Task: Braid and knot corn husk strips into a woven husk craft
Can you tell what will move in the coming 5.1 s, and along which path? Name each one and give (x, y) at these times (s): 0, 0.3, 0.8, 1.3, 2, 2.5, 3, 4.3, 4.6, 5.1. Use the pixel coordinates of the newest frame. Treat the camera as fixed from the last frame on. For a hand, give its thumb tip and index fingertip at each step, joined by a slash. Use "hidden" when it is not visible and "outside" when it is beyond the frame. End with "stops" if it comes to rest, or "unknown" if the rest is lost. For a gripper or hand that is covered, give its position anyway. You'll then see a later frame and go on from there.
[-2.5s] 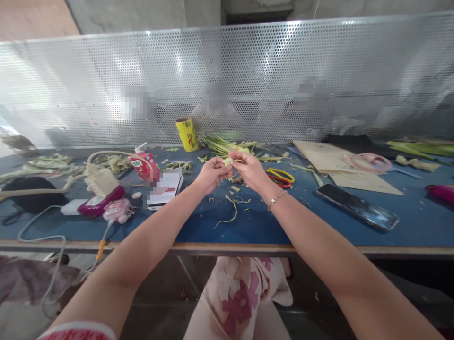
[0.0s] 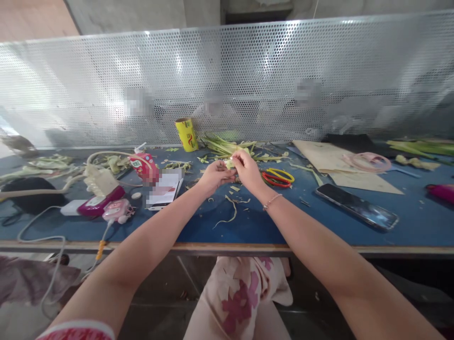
left hand: (238, 170)/(227, 166) (226, 155)/(224, 163) (226, 156)/(219, 165) (221, 152)/(216, 163) (221, 152)/(214, 161) (224, 153)/(215, 160) (225, 153)/(218, 162) (230, 156)/(220, 165) (221, 150)/(211, 162) (230, 158)/(220, 166)

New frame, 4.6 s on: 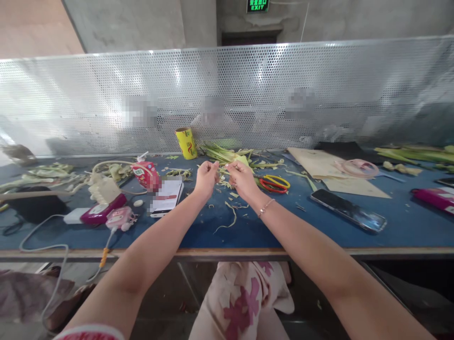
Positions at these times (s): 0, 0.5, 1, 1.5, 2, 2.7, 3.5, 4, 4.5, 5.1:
left hand: (221, 159)/(212, 170) (230, 166)/(220, 174) (223, 164)/(219, 172) (230, 169)/(226, 173) (222, 167)/(220, 173) (224, 165)/(220, 174) (218, 166)/(217, 169) (222, 170)/(221, 167) (229, 176)/(223, 164) (231, 176)/(231, 175)
right hand: (224, 163)/(231, 170) (230, 161)/(237, 170) (227, 163)/(225, 174) (229, 166)/(233, 173) (222, 166)/(229, 173) (228, 165)/(233, 171) (225, 172)/(224, 173) (227, 171)/(226, 174) (231, 166)/(233, 166) (231, 167)/(234, 166)

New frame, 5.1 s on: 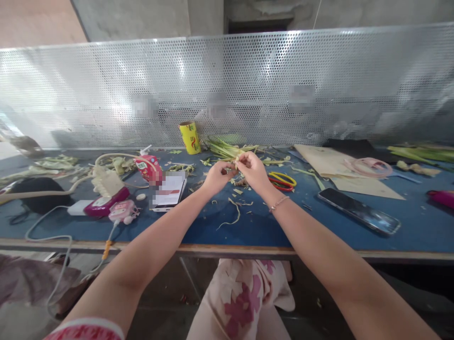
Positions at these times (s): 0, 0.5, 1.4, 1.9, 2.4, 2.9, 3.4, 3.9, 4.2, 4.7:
braided corn husk strip: (235, 166) (235, 167) (233, 171) (223, 168) (201, 159) (223, 169) (237, 188) (236, 194) stops
left hand: (235, 172)/(236, 170) (241, 170)/(236, 172) (238, 168)/(232, 170) (220, 160)/(215, 164) (195, 156)/(194, 158) (222, 166)/(221, 167) (236, 189)/(237, 189) (231, 195)/(236, 195) stops
right hand: (235, 162)/(239, 161) (234, 164)/(235, 157) (235, 162)/(237, 160) (239, 161)/(237, 160) (240, 178)/(235, 176) (253, 173)/(252, 167) (258, 175)/(260, 172) (275, 171)/(275, 165) (256, 176)/(259, 170) (267, 159)/(262, 159)

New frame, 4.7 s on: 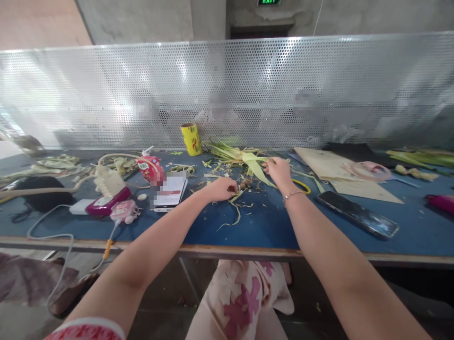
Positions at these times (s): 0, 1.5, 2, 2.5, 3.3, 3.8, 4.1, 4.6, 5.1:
red and yellow scissors: (297, 187) (297, 187) (283, 185) (284, 185) (278, 174) (267, 173) stops
bunch of green corn husks: (231, 153) hidden (237, 153) (234, 161) (230, 158) (236, 156) (238, 156) (238, 158) (239, 160)
wide pale green husk leaf: (256, 168) (248, 174) (248, 174) (218, 175) (211, 150) (206, 131) (214, 125) (214, 123) (215, 121)
right hand: (268, 161)/(263, 161) (220, 197)/(212, 190) (278, 177)/(283, 175) (278, 181)/(282, 176) (271, 173)/(276, 171) (256, 172)/(263, 162) (259, 170)/(264, 161) (255, 171)/(259, 163) (260, 169)/(257, 161)

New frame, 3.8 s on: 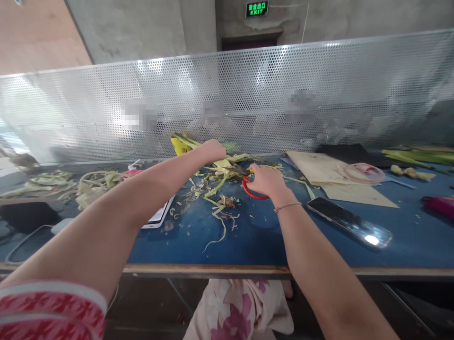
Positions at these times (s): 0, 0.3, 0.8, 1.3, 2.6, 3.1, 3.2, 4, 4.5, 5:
red and yellow scissors: (252, 185) (253, 185) (252, 185) (253, 181) (242, 166) (266, 172) (268, 185) (274, 187) stops
bunch of green corn husks: (223, 167) (225, 167) (225, 169) (226, 170) (219, 168) (211, 172) (211, 172) (218, 158) (218, 162) (218, 162)
wide pale green husk leaf: (190, 144) (198, 138) (197, 136) (198, 134) (198, 125) (208, 126) (199, 129) (199, 190) (207, 188) (250, 177)
left hand: (215, 156)/(216, 162) (223, 154)/(222, 160) (224, 156)/(222, 161) (223, 156)/(222, 162) (217, 150)/(221, 158) (204, 128)/(203, 129) (201, 122)/(199, 127) (201, 173)/(198, 177) (204, 174)/(200, 174) (214, 191)/(217, 189)
right hand: (245, 182)/(252, 171) (248, 180)/(253, 170) (244, 181)/(248, 172) (249, 178)/(247, 169) (232, 169)/(233, 164) (264, 169)/(268, 171) (264, 175)/(266, 175) (235, 168)/(235, 165) (210, 176)/(218, 183) (258, 172)/(254, 164)

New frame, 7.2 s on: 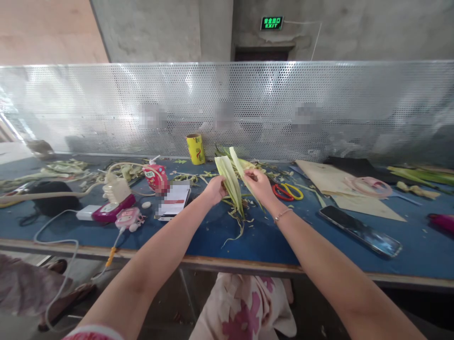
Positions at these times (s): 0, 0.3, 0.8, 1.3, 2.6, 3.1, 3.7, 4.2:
wide pale green husk leaf: (231, 180) (232, 179) (233, 179) (233, 179) (223, 171) (246, 179) (241, 179) (241, 179)
left hand: (227, 181)/(231, 177) (229, 181)/(233, 177) (229, 181)/(233, 177) (230, 180)/(231, 176) (222, 172)/(223, 170) (234, 201)/(238, 199) (220, 197)/(227, 195) (211, 182)/(215, 174)
right hand: (243, 177)/(242, 175) (234, 186)/(235, 179) (236, 186)/(240, 184) (241, 182)/(246, 184) (237, 183)/(235, 175) (264, 181)/(265, 181) (252, 192)/(250, 189) (252, 198)/(250, 196)

